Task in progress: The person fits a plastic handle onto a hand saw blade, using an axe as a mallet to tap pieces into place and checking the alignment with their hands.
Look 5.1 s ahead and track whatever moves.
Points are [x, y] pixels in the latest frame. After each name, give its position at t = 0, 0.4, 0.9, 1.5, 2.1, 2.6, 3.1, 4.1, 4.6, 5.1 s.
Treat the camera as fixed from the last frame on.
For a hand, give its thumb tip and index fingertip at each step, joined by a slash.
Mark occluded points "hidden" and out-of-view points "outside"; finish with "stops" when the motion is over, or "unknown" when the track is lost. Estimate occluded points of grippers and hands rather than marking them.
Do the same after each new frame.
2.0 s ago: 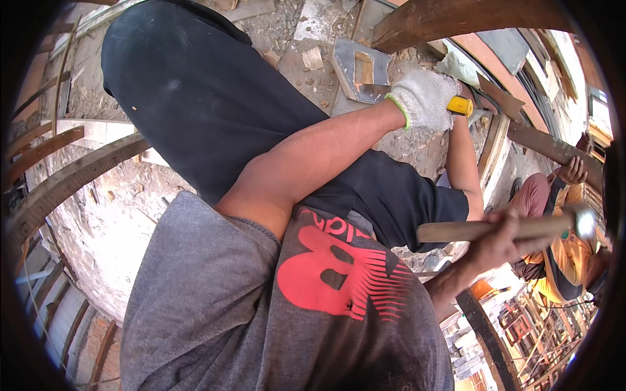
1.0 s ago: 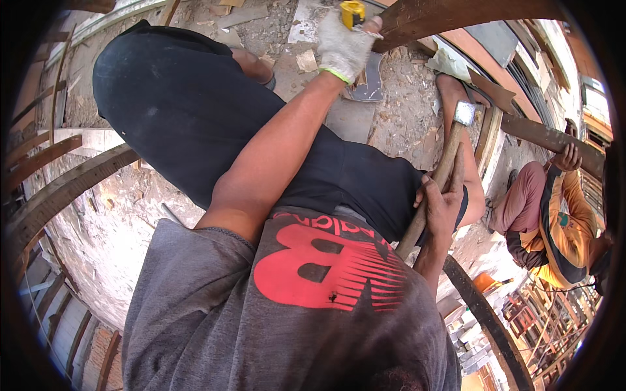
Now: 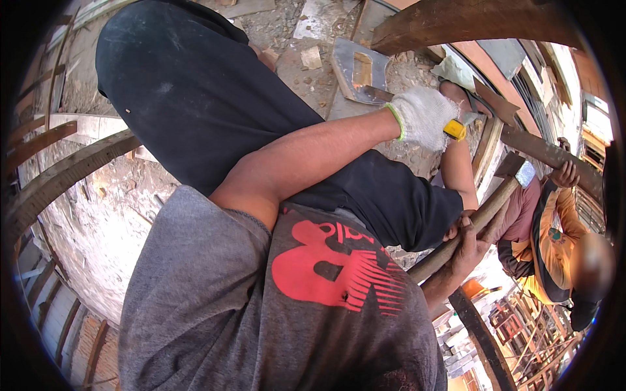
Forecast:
wooden-handled axe: [477, 220] [478, 212] [458, 194] [438, 193] [459, 208] [521, 304] [520, 286] [447, 206] [456, 212] [515, 279]
yellow-handled chisel: [426, 115] [430, 112] [427, 106] [365, 29] [424, 130] [427, 122] [427, 119] [424, 126] [429, 124] [429, 115]
left hand: [440, 142]/[441, 123] [442, 131]/[442, 114] [438, 126]/[440, 107] [387, 32]/[380, 25] [438, 159]/[438, 140] [440, 148]/[441, 128] [438, 146]/[439, 128] [434, 153]/[439, 134] [441, 151]/[445, 132] [445, 142]/[447, 122]
right hand: [468, 219]/[505, 201] [470, 210]/[508, 209] [450, 202]/[488, 184] [425, 202]/[455, 171] [444, 213]/[478, 190] [533, 284]/[553, 307] [522, 266]/[554, 280] [427, 215]/[465, 189] [439, 219]/[477, 198] [511, 255]/[539, 268]

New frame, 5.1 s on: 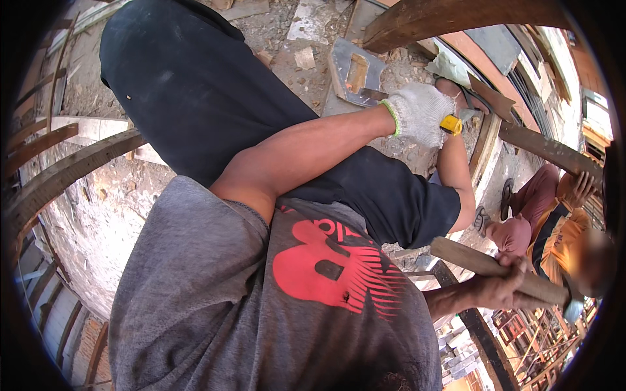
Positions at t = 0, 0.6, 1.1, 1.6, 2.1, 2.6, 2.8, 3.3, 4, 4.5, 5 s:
wooden-handled axe: [514, 278] [430, 192] [444, 205] [453, 205] [524, 261] [531, 264] [440, 179] [473, 214] [455, 210] [453, 215] [462, 220]
yellow-handled chisel: [423, 112] [417, 113] [369, 33] [422, 107] [423, 93] [419, 93] [410, 92] [425, 132] [411, 146] [415, 137] [419, 132]
left hand: [439, 139]/[441, 119] [437, 138]/[435, 121] [393, 34]/[387, 31] [443, 134]/[443, 111] [444, 114]/[442, 93] [438, 111]/[437, 88] [431, 116]/[433, 96] [441, 165]/[444, 135] [412, 169]/[431, 153] [424, 164]/[439, 144] [435, 161]/[431, 138]
right hand: [509, 253]/[539, 266] [437, 210]/[480, 195] [427, 212]/[460, 184] [436, 209]/[473, 183] [530, 231]/[562, 255] [542, 231]/[571, 258] [431, 184]/[468, 149] [460, 211]/[504, 192] [437, 213]/[477, 189] [440, 214]/[479, 191] [449, 218]/[486, 197]

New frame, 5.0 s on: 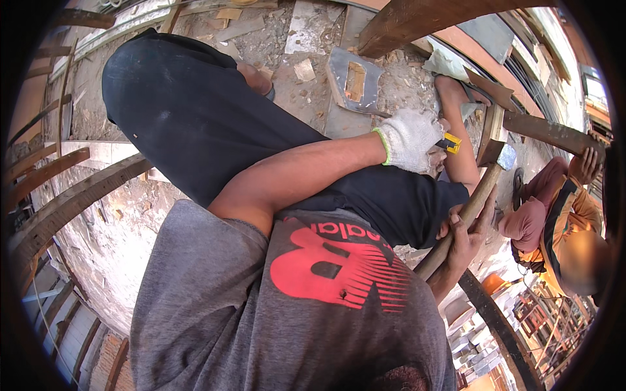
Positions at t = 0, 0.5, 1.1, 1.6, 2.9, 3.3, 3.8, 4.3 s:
wooden-handled axe: [469, 213] [473, 210] [472, 207] [518, 246] [496, 202] [442, 189] [530, 231] [526, 233]
yellow-handled chisel: [421, 131] [421, 124] [422, 120] [424, 108] [418, 104] [414, 108] [411, 94] [415, 93]
left hand: [439, 158]/[433, 136] [430, 147]/[441, 128] [434, 140]/[441, 120] [442, 129]/[441, 106] [431, 122]/[432, 98] [428, 117]/[430, 93] [431, 113]/[424, 95] [429, 105]/[423, 86]
right hand: [456, 213]/[492, 188] [458, 211]/[495, 187] [456, 210]/[493, 185] [505, 223]/[549, 230] [481, 203]/[525, 178] [427, 188]/[461, 147] [518, 210]/[564, 217] [520, 219]/[562, 217]

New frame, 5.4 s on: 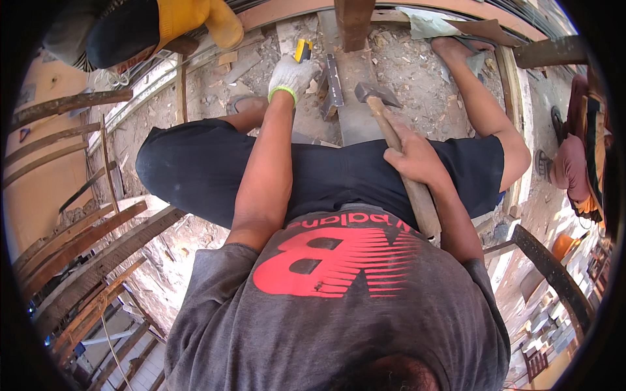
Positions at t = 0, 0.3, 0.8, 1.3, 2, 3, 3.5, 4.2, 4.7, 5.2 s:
wooden-handled axe: [396, 149] [391, 150] [395, 147] [395, 147] [395, 147] [395, 147] [395, 147] [395, 147] [415, 145] [401, 122]
yellow-handled chisel: [298, 61] [297, 72] [253, 62] [309, 64] [312, 57] [307, 52] [286, 41] [304, 76] [302, 85] [329, 103]
grey saw handle piece with slot: [333, 84] [340, 94] [383, 78] [385, 66] [368, 65] [350, 71] [368, 74] [347, 77] [346, 90] [362, 71]
left hand: [316, 67]/[302, 71] [312, 78]/[307, 78] [265, 59]/[269, 49] [337, 61]/[330, 55] [344, 64]/[339, 49] [332, 64]/[327, 51] [308, 42]/[289, 35] [327, 65]/[313, 70] [322, 84]/[313, 78] [329, 97]/[331, 90]
right hand: [384, 153]/[385, 112] [359, 142]/[361, 113] [357, 73]/[332, 50] [391, 60]/[363, 53] [382, 90]/[369, 76] [379, 96]/[393, 47] [385, 71]/[384, 73] [378, 127]/[387, 106] [400, 128]/[404, 106] [399, 89]/[396, 89]

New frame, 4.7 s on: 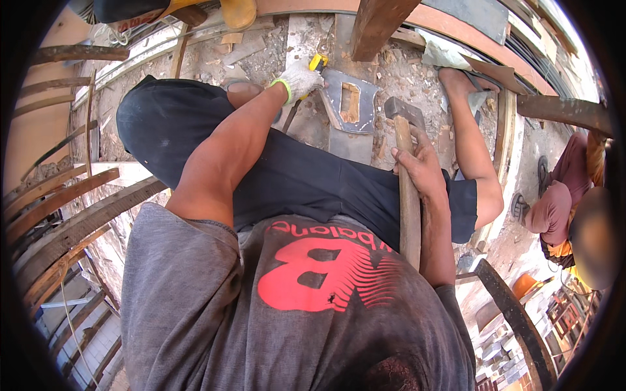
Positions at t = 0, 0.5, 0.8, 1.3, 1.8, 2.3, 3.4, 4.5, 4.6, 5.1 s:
wooden-handled axe: [407, 176] [398, 150] [399, 154] [415, 151] [395, 161] [415, 178] [431, 178] [466, 188] [470, 186] [428, 146]
yellow-handled chisel: [305, 83] [328, 109] [333, 85] [304, 92] [308, 41] [363, 62] [373, 57] [417, 92] [416, 89] [402, 79]
grey saw handle piece with slot: [349, 101] [367, 87] [374, 90] [344, 103] [353, 100] stops
left hand: [325, 87]/[317, 79] [329, 103]/[334, 97] [346, 93]/[348, 77] [318, 85]/[313, 78] [334, 42]/[323, 32] [373, 72]/[377, 59] [403, 63]/[392, 41] [439, 109]/[434, 87] [437, 106]/[433, 83] [428, 88]/[421, 68]
right hand: [393, 152]/[402, 130] [401, 112]/[397, 112] [395, 116]/[393, 116] [419, 113]/[414, 96] [381, 141]/[391, 110] [411, 157]/[430, 125] [432, 166]/[463, 122] [457, 184]/[498, 151] [461, 185]/[505, 148] [445, 142]/[470, 99]

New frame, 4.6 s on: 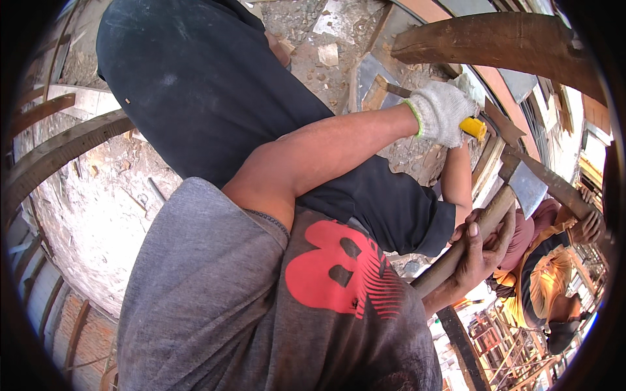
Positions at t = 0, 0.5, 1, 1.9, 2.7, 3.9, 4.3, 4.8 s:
wooden-handled axe: [482, 227] [472, 188] [489, 193] [503, 205] [486, 203] [434, 187] [379, 169] [394, 176]
yellow-handled chisel: [445, 112] [438, 98] [441, 99] [448, 96] [447, 100] [429, 86] [345, 27] [415, 49]
left hand: [459, 137]/[462, 115] [460, 119]/[460, 98] [457, 124]/[460, 104] [465, 115]/[465, 96] [463, 116]/[464, 99] [453, 102]/[447, 83] outside/[348, 2] [420, 57]/[426, 44]
right hand: [473, 222]/[509, 203] [470, 180]/[506, 158] [486, 181]/[518, 161] [511, 185]/[529, 169] [505, 172]/[527, 162] [434, 159]/[453, 135] [375, 146]/[386, 121] [392, 152]/[407, 127]

